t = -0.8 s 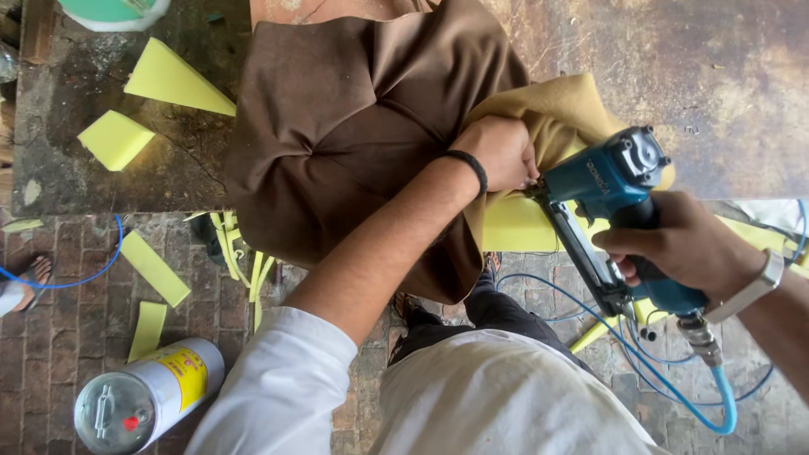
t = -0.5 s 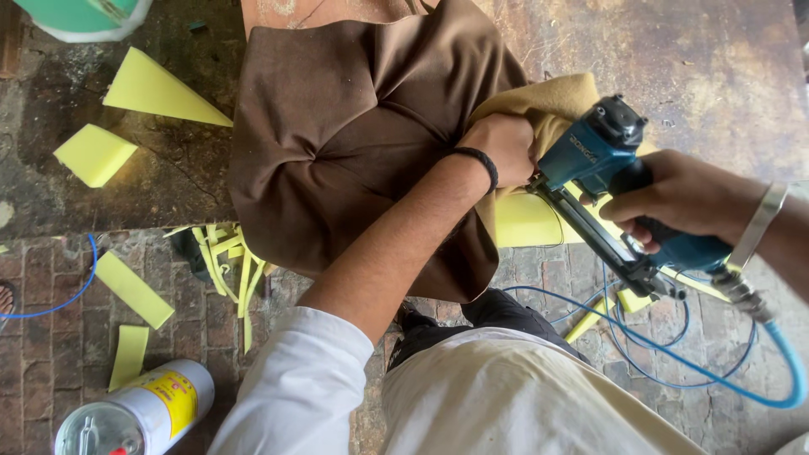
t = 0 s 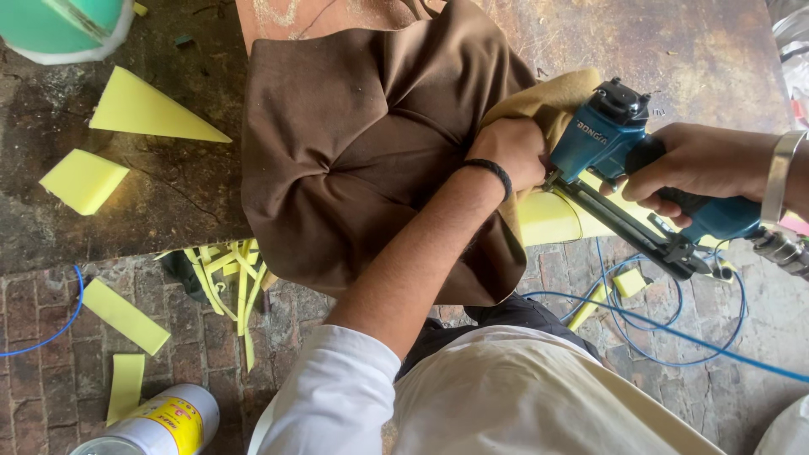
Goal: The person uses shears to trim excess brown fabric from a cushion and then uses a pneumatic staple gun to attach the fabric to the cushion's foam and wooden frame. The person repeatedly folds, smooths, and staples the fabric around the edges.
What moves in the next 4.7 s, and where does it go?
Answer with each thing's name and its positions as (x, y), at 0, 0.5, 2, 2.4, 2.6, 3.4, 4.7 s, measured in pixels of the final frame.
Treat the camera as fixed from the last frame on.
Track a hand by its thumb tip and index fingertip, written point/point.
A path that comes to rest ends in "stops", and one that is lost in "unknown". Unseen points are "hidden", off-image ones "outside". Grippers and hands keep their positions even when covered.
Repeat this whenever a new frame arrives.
blue pneumatic staple gun: (626, 171) (624, 173) (653, 179) (636, 165) (642, 161) (727, 144) (783, 79)
brown fabric with tan backing: (394, 149) (391, 151) (400, 140) (396, 138) (404, 135) (416, 129) (487, 146)
left hand: (535, 171)/(533, 167) (535, 160)/(541, 156) (554, 161)/(555, 151) (554, 157)/(552, 148) (560, 158)/(556, 147) (524, 128)/(522, 123) (596, 257)/(582, 238)
right hand: (636, 201)/(637, 200) (629, 208)/(620, 206) (633, 207)/(648, 212) (629, 197)/(646, 203) (639, 196)/(653, 204) (681, 170)/(694, 174) (593, 81)/(553, 79)

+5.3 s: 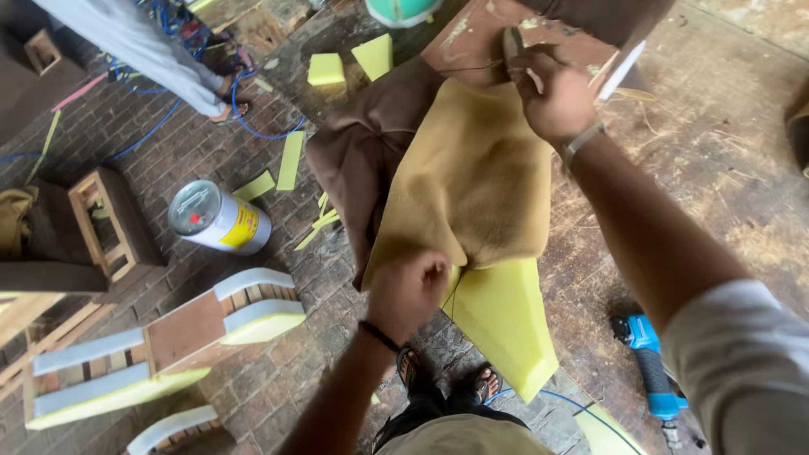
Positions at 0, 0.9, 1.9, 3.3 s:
brown fabric with tan backing: (436, 171) (458, 188) (495, 175) (474, 176)
large metal shears: (514, 51) (542, 77) hidden (628, 266)
left hand: (445, 266)/(442, 262) (473, 318)/(468, 316) (474, 305)/(474, 304) (439, 227)/(416, 195)
right hand: (535, 90)/(529, 78) (526, 106)/(561, 106) (635, 128)/(646, 145) (610, 269)/(611, 285)

